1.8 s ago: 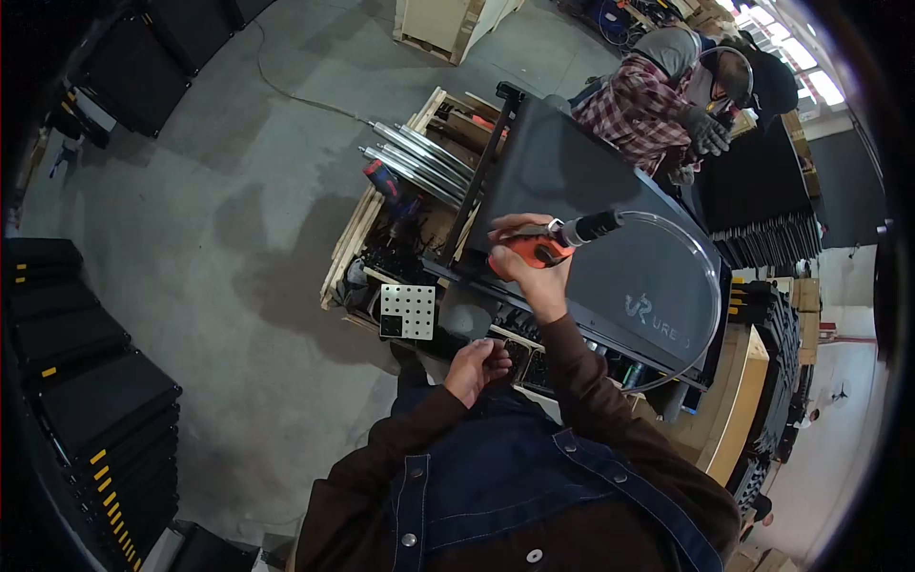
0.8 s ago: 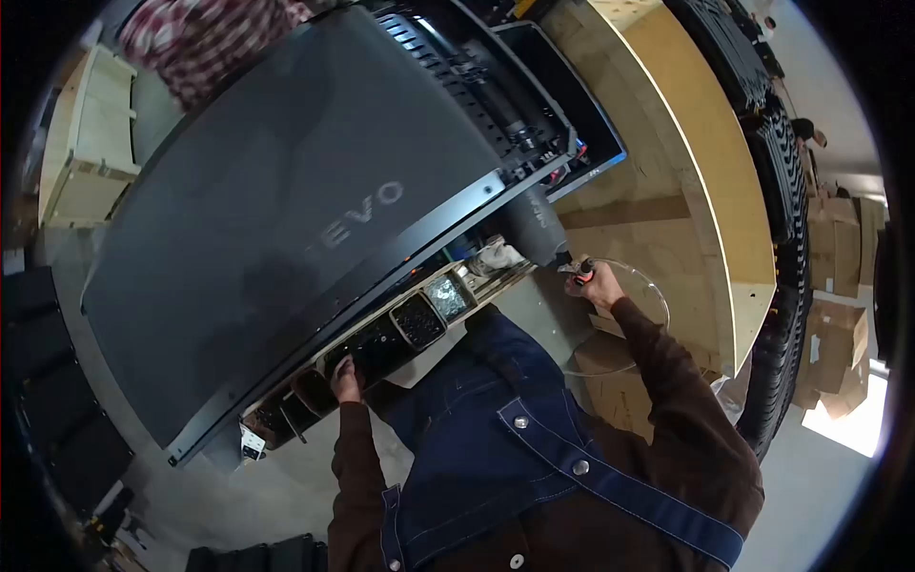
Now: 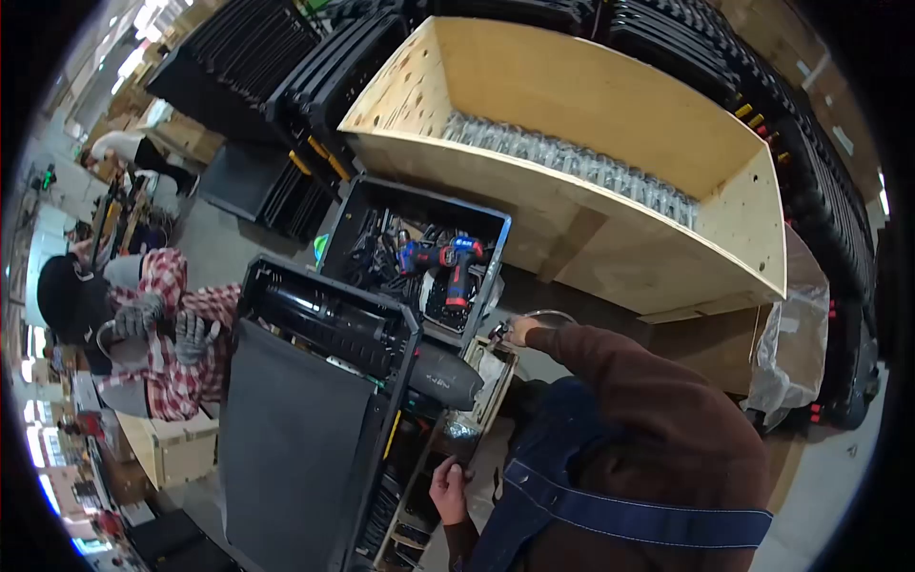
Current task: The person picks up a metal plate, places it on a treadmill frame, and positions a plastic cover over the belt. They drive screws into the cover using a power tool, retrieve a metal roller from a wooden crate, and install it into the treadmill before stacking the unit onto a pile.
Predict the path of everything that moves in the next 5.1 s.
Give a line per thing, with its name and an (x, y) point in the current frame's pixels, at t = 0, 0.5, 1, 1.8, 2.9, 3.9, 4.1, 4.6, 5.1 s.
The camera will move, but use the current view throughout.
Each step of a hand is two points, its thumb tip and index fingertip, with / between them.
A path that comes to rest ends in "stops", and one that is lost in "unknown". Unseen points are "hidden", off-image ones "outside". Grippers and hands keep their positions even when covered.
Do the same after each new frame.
orange pneumatic screwdriver with hose: (500, 333) (517, 291) hidden hidden hidden hidden hidden hidden hidden
metal roller with black pulley: hidden hidden hidden (446, 121) (694, 288) (471, 411) (454, 410) (446, 303) (469, 284)
black rubber drive belt loop: hidden hidden hidden hidden hidden (359, 295) (358, 300) (409, 269) (428, 259)
left hand: (453, 466)/(455, 459) (448, 248)/(450, 238) (420, 116)/(418, 115) (425, 122)/(418, 116) (689, 316)/(677, 294) (476, 416)/(479, 399) (461, 416)/(465, 397) (437, 300)/(423, 296) (458, 269)/(431, 276)
right hand: (505, 337)/(506, 327) (527, 258)/(517, 257) (456, 159)/(456, 163) (442, 144)/(444, 138) (816, 284)/(814, 285) (358, 296)/(355, 289) (362, 292)/(362, 287) (400, 255)/(411, 259) (435, 259)/(439, 254)

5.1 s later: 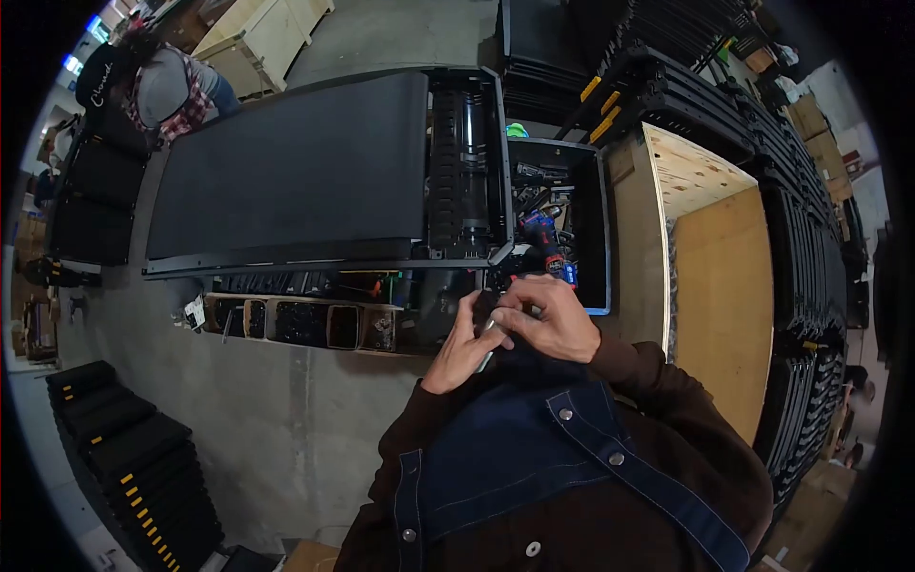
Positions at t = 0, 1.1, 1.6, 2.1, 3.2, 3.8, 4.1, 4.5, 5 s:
metal roller with black pulley: (489, 340) (374, 71) (349, 67) (365, 43) (376, 140) (403, 138) (409, 129) (408, 150) (391, 258)
left hand: (502, 327)/(487, 290) (413, 74)/(408, 69) (365, 93)/(358, 79) (357, 44)/(351, 38) (360, 268)/(355, 271) (396, 248)/(385, 248) (394, 232)/(387, 231) (395, 238)/(380, 245) (371, 268)/(370, 262)
right hand: (501, 315)/(509, 315) (466, 44)/(472, 60) (419, 21)/(432, 41) (357, 20)/(381, 39) (382, 38)/(403, 54) (419, 43)/(433, 56) (423, 39)/(437, 50) (482, 185)/(487, 197) (491, 274)/(492, 274)

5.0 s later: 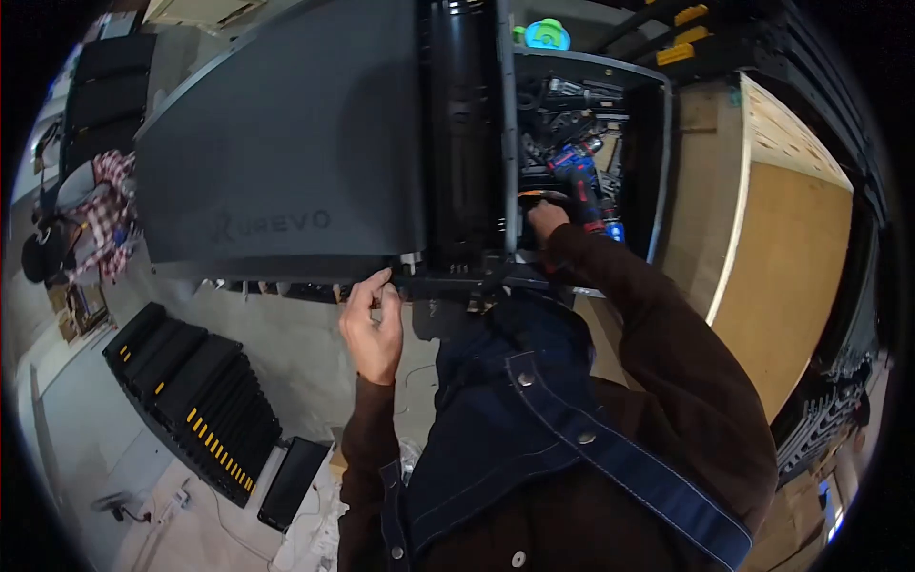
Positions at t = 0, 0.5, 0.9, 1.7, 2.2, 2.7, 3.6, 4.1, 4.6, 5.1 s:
metal bolt with washer: hidden hidden hidden (464, 387) (387, 350) (394, 362) (400, 349) (411, 328) (426, 272) (431, 290)
left hand: (388, 288)/(386, 278) (388, 289)/(388, 286) (398, 286)/(396, 288) (399, 286)/(399, 289) (383, 301)/(384, 300) (390, 354)/(392, 344) (398, 344)/(403, 340) (401, 328)/(405, 320) (404, 280)/(415, 270) (400, 285)/(418, 278)
right hand: (535, 223)/(537, 220) (538, 204)/(531, 205) (498, 402)/(502, 397) (465, 387)/(467, 381) (392, 357)/(396, 352) (402, 376)/(406, 373) (409, 361)/(412, 355) (415, 339)/(416, 334) (435, 286)/(439, 282) (452, 301)/(445, 291)

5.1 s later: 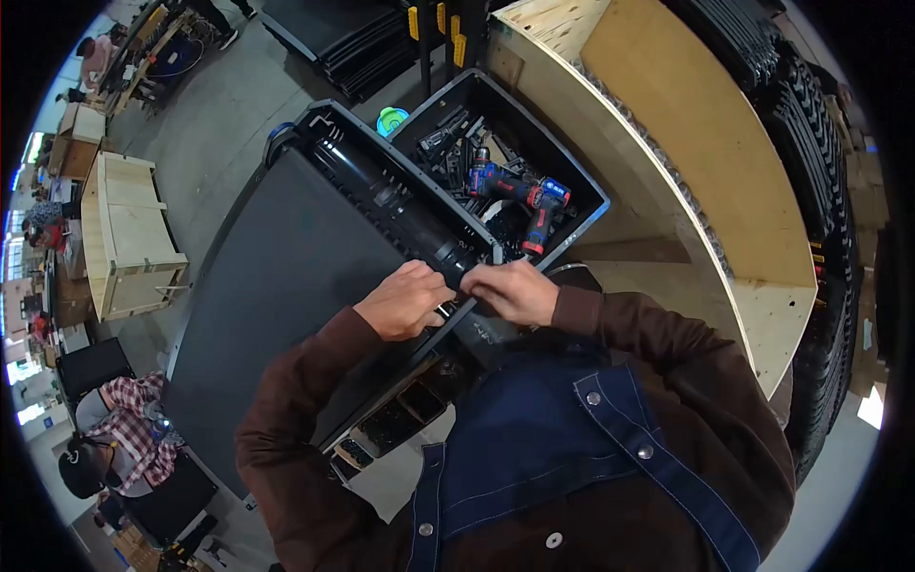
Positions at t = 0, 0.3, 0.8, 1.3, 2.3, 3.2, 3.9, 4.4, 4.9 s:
blue and red cordless drill with long bit: (545, 209) (545, 209) (542, 210) (544, 211) (594, 255) (567, 208) (548, 175) (562, 193) (594, 166)
left hand: (440, 321)/(447, 304) (439, 320)/(452, 297) (445, 318)/(456, 294) (441, 321)/(452, 301) (439, 317)/(440, 309) (433, 306)/(439, 295) (428, 274)/(444, 248) (423, 270)/(443, 241) (422, 269)/(442, 230)
right hand: (481, 293)/(469, 288) (537, 202)/(548, 185) (537, 204)/(557, 189) (536, 207)/(542, 208) (597, 287)/(581, 264) (574, 232)/(567, 227) (558, 193)/(545, 189) (576, 218)/(563, 201) (590, 191)/(580, 168)

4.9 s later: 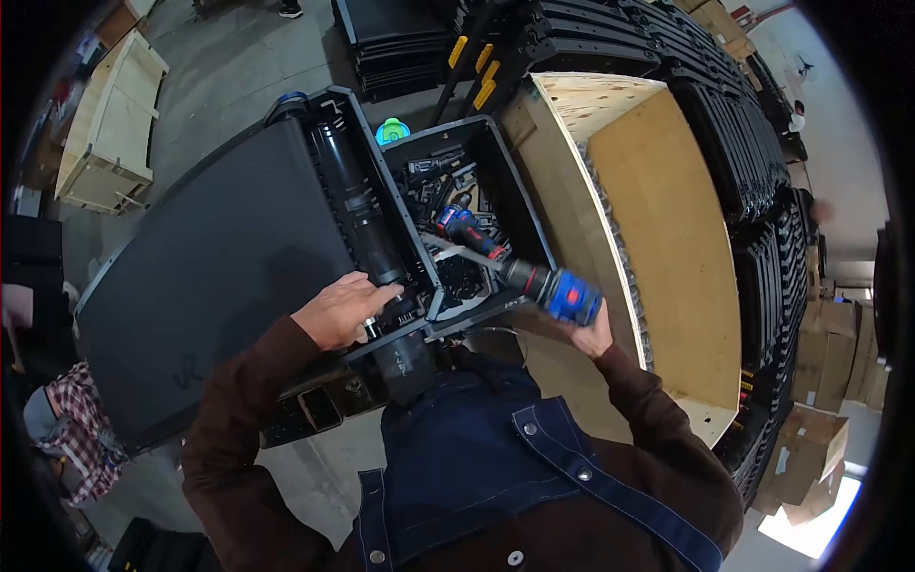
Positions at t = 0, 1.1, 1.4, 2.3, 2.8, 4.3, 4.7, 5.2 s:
blue and red cordless drill with long bit: (562, 296) (540, 291) stops
blue and red cordless drill with short bit: (466, 230) (458, 222) (494, 224) (519, 380) (477, 434) (563, 237) (585, 235) (606, 222)
small black screw: hidden hidden hidden (306, 405) (355, 441) hidden hidden (532, 161)
small black plastic clip: hidden hidden hidden hidden hidden (448, 193) (460, 175) (351, 164)
left hand: (360, 332)/(391, 302) (387, 431)/(377, 425) (331, 410)/(321, 406) (317, 411)/(305, 408) (334, 455)/(340, 442) (454, 192)/(445, 191) (469, 175)/(458, 173) (354, 178)/(351, 152)
right hand: (546, 317)/(548, 290) (467, 244)/(472, 210) (498, 247)/(508, 208) (492, 417)/(495, 390) (459, 472)/(446, 452) (552, 252)/(549, 234) (570, 246)/(561, 224) (587, 250)/(579, 221)

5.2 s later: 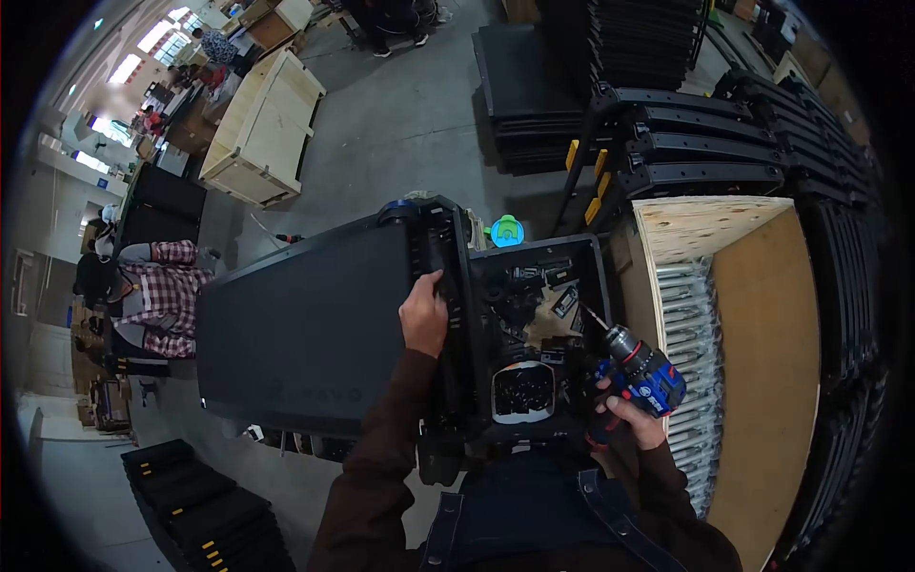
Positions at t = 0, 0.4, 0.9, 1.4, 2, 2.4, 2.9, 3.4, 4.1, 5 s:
metal roller with black pulley: (420, 414) (420, 414) (420, 414) (420, 414) (420, 414) (420, 414) (420, 414) (420, 414) (420, 414) (320, 456)
blue and red cordless drill with short bit: (645, 378) (600, 368) (519, 348) (449, 336) (386, 326) (305, 313) (300, 306) (422, 391) (432, 428) (350, 421)
black UREVO treadmill: (329, 322) (329, 322) (329, 322) (329, 322) (329, 322) (329, 322) (329, 322) (329, 322) (329, 322) (302, 360)
left hand: (438, 288)/(439, 267) (466, 277)/(444, 252) (433, 307)/(414, 286) (401, 332)/(375, 304) (362, 341)/(336, 315) (328, 353)/(306, 327) (319, 353)/(298, 330) (284, 397)/(265, 376) (264, 434)/(251, 419) (225, 306)/(229, 299)
right hand: (610, 401)/(615, 372) (568, 400)/(570, 364) (484, 387)/(488, 351) (419, 374)/(416, 349) (355, 368)/(355, 338) (280, 351)/(285, 339) (279, 350)/(285, 340) (394, 408)/(412, 387) (409, 435)/(422, 427) (291, 437)/(284, 427)

